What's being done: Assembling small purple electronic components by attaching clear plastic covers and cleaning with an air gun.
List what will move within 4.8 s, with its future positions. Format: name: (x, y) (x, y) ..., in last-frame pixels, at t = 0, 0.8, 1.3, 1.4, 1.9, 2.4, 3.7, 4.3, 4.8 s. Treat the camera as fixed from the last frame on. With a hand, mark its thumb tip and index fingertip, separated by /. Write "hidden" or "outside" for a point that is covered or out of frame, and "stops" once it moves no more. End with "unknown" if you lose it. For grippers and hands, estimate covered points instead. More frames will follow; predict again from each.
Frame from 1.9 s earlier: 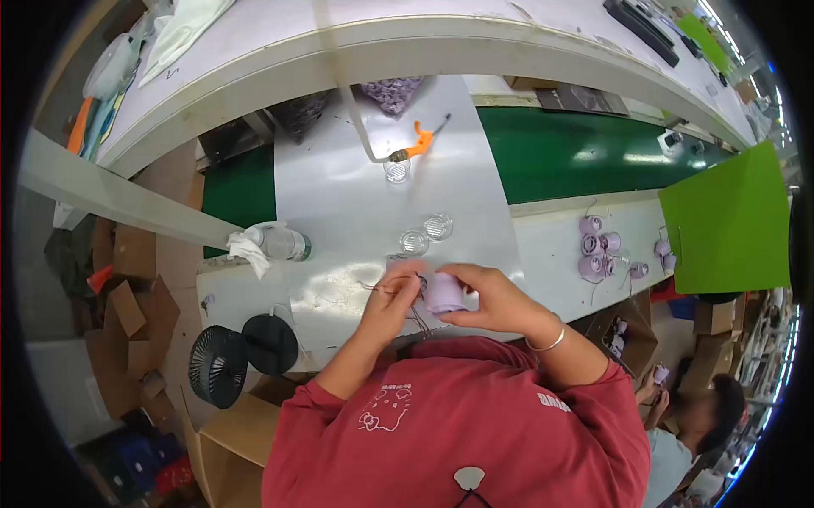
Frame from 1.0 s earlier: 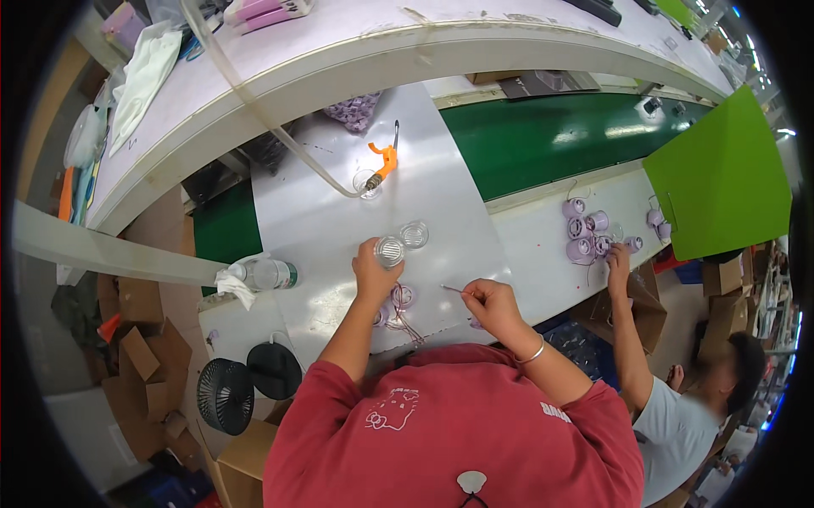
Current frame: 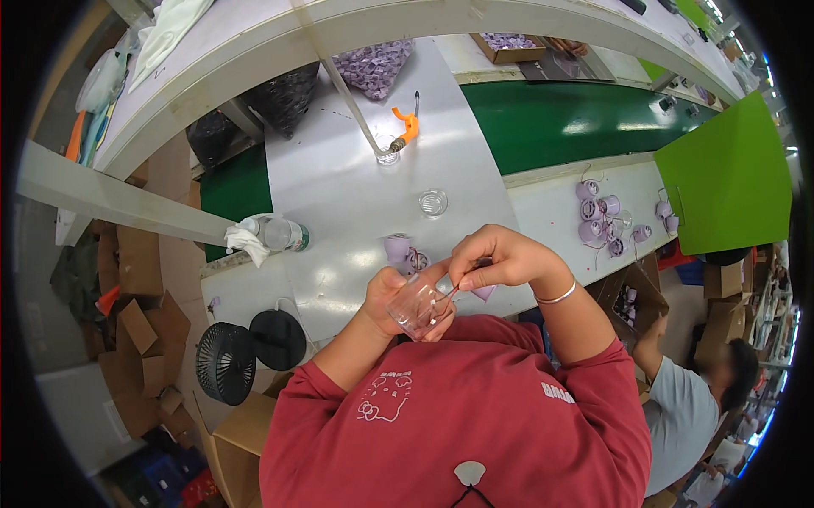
purple wired housing: (482, 287) (489, 248) (476, 268) (474, 272) (460, 293) (476, 287) (449, 271) (504, 170) (533, 139)
clear plastic cover: (418, 305) (425, 294) (441, 288) (441, 288) (427, 280) (434, 293) (448, 298) (501, 180) (524, 144)
clear plastic cover: (387, 152) (387, 152) (387, 152) (387, 152) (387, 152) (387, 152) (387, 152) (387, 152) (399, 168)
left hand: (393, 277)/(465, 259) (396, 277)/(421, 261) (418, 281)/(437, 256) (421, 285)/(435, 249) (392, 257)/(419, 244) (400, 294)/(416, 246) (418, 240)/(427, 245) (421, 207)/(406, 198) (405, 186)/(393, 162)
right hand: (461, 288)/(459, 288) (470, 288)/(465, 282) (468, 281)/(465, 277) (465, 285)/(465, 280) (473, 277)/(484, 229) (464, 310)/(479, 237) (516, 224)/(467, 239) (493, 187)/(505, 163) (511, 147)/(531, 128)

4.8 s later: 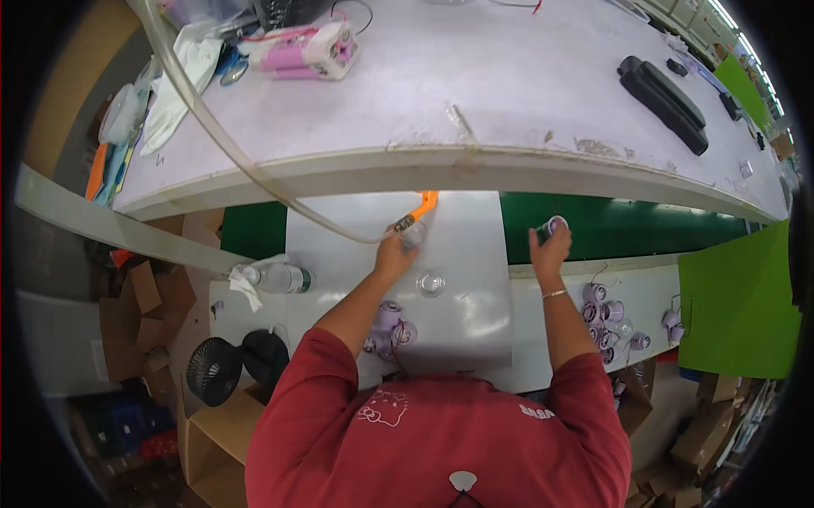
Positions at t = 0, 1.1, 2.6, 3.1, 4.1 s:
purple wired housing: (556, 229) (568, 270) (568, 270) hidden hidden
clear plastic cover: (544, 234) (558, 278) (558, 278) hidden hidden
clear plastic cover: (411, 235) (406, 351) (448, 371) (434, 391) (420, 413)
purple wired housing: (388, 314) (411, 357) (481, 405) (461, 413) (467, 402)
left hand: (416, 250)/(409, 224) (404, 372)/(408, 297) (457, 390)/(451, 345) (448, 385)/(453, 357) (395, 354)/(413, 356)
right hand: (531, 232)/(557, 217) (407, 374)/(409, 325) (472, 365)/(470, 366) (450, 379)/(447, 377) (451, 411)/(478, 359)

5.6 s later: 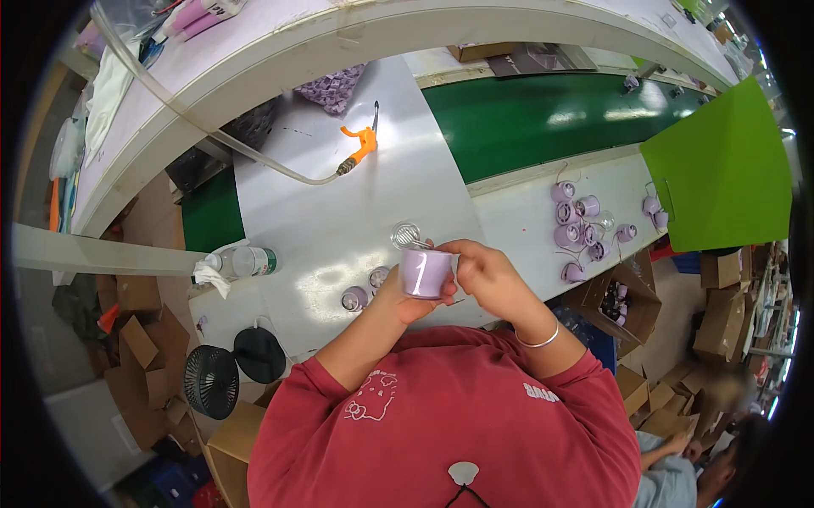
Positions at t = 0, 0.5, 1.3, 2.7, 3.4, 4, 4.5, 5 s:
clear plastic cover: (406, 236) (406, 236) (406, 236) (402, 288) (406, 291) (387, 323) (369, 343) (380, 332)
clear plastic cover: (424, 292) (499, 154) (508, 161) stops
purple wired housing: (425, 271) (505, 147) (515, 154) stops
purple wired housing: (379, 277) (382, 280) (435, 285) (468, 308) (423, 325) (400, 337) (371, 359) (385, 342)
left hand: (425, 242)/(440, 256) (388, 285)/(368, 260) (428, 305)/(441, 287) (431, 316)/(404, 252) (387, 284)/(412, 265) (362, 323)/(395, 263) (353, 345)/(392, 290) (404, 327)/(396, 299)
right hand: (451, 262)/(439, 250) (494, 159)/(513, 138) (432, 298)/(425, 266) (457, 282)/(457, 284) (443, 315)/(437, 263) (423, 348)/(419, 270) (423, 338)/(398, 277) (425, 308)/(407, 270)

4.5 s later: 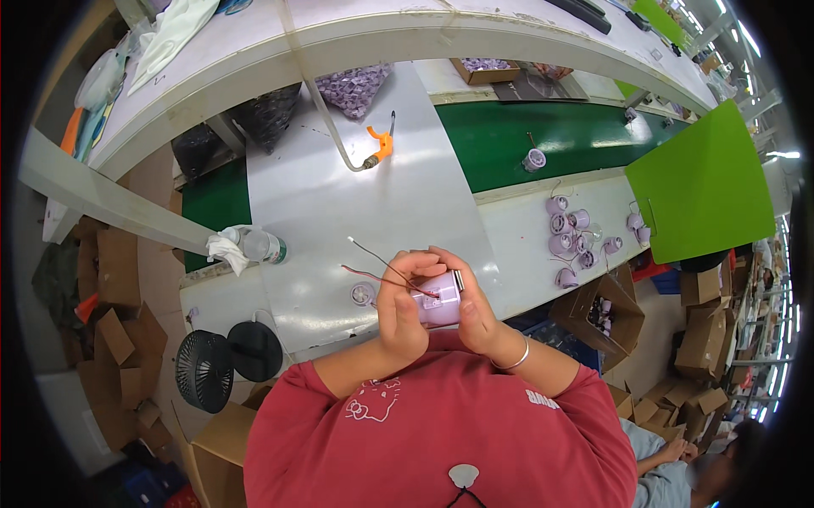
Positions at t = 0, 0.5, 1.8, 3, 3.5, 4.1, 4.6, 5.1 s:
orange air blow gun: (383, 146) (383, 146) (383, 146) (383, 146) (383, 146) (387, 136) (480, 175) (488, 259)
purple wired housing: (439, 298) (442, 292) (502, 149) stops
purple wired housing: hidden hidden (559, 229) (541, 198) (416, 239) (364, 270) (343, 260) (400, 243)
purple wired housing: hidden hidden (557, 247) (549, 212) (437, 251) (379, 295) (358, 285) hidden
left hand: (403, 303)/(430, 260) (442, 295)/(434, 269) (393, 268)/(369, 250) (465, 265)/(445, 251) (398, 238)/(414, 236) (353, 279)/(358, 272) (345, 262)/(340, 257) (406, 256)/(395, 230)
right hand: (462, 302)/(433, 252) (461, 277)/(439, 248) (477, 175)/(500, 154) (538, 213)/(544, 208) (426, 261)/(428, 241) (395, 135)/(375, 144) (492, 174)/(478, 167) (495, 259)/(486, 278)

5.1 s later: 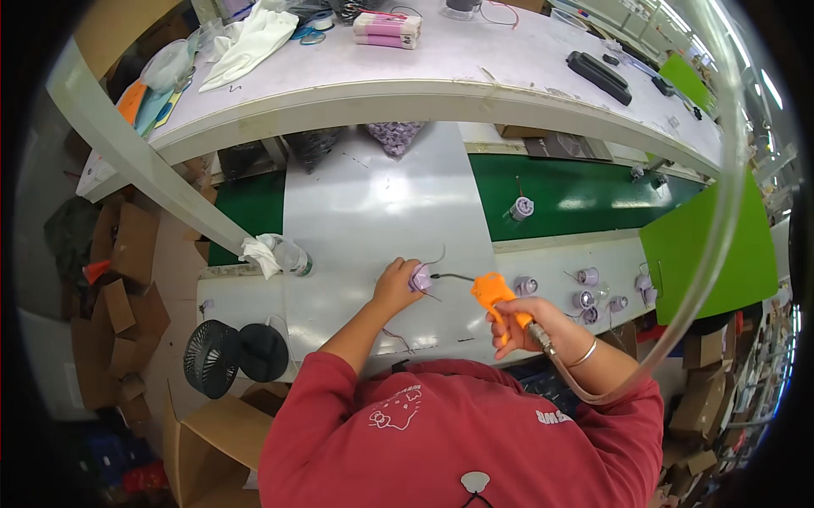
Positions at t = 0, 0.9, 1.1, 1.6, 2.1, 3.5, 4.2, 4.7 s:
orange air blow gun: (497, 300) (597, 272) (594, 287) (576, 325) (578, 337) (552, 321) (523, 341) (482, 348)
purple wired housing: (420, 277) hidden hidden (438, 263) stops
purple wired housing: (525, 286) (525, 286) (525, 286) (518, 273) hidden (468, 270) (503, 288) (549, 326)
purple wired housing: (570, 329) (570, 329) (570, 329) (570, 329) (570, 329) (485, 248) (521, 270) (573, 313)
left hand: (423, 290)/(416, 265) (445, 294)/(434, 272) (452, 283)/(444, 246) (516, 265)/(519, 265) (540, 317)/(547, 297) (463, 230)/(485, 232) (503, 230)/(519, 279) (557, 271)/(564, 322)
right hand: (504, 302)/(493, 318) (600, 267)/(577, 275) (590, 286)/(574, 292) (565, 321)/(548, 331) (562, 334)/(547, 335) (544, 322)/(526, 333) (517, 333)/(500, 341) (500, 330)/(471, 333)

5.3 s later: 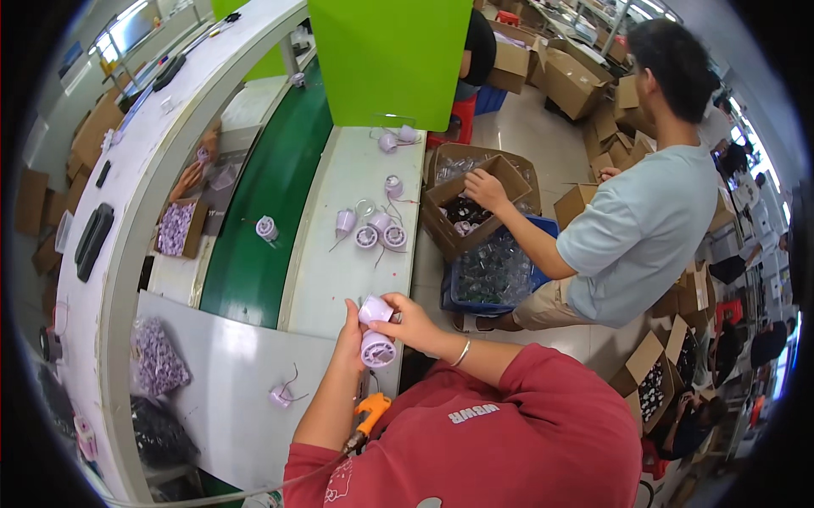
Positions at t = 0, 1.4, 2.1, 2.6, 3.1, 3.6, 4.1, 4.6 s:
orange air blow gun: (373, 410) (373, 410) (373, 410) (373, 410) (373, 410) (373, 410) (373, 410) (307, 397)
purple wired housing: (376, 347) (315, 423) (315, 423) (315, 423) (315, 423) (315, 423) hidden hidden
purple wired housing: (375, 311) (482, 220) hidden hidden hidden hidden hidden hidden
purple wired housing: (345, 221) (345, 221) (345, 221) (348, 220) (331, 252) (286, 323) (253, 396) (283, 454)
purple wired housing: (366, 236) (366, 236) (366, 236) (361, 245) (334, 266) (308, 352) (271, 416) (300, 473)
purple wired housing: (380, 221) (380, 221) (380, 221) (366, 231) (353, 262) (340, 281) (326, 303) (309, 330)
purple wired housing: (394, 236) (394, 236) (394, 236) (378, 231) (366, 280) (309, 331) (333, 299) (334, 328)
left hand: (342, 301)/(385, 308) (288, 372)/(286, 374) (307, 335)/(301, 333) (366, 271)/(357, 228) (344, 278)/(328, 252) (300, 339)/(293, 325) (259, 414)/(247, 396) (291, 472)/(268, 442)
right hand: (374, 325)/(380, 296) (475, 223)/(486, 228) (391, 236)/(409, 211) (373, 243)/(386, 231) (348, 269)/(350, 259) (291, 330)/(277, 313) (333, 307)/(328, 286) (339, 414)/(323, 417)

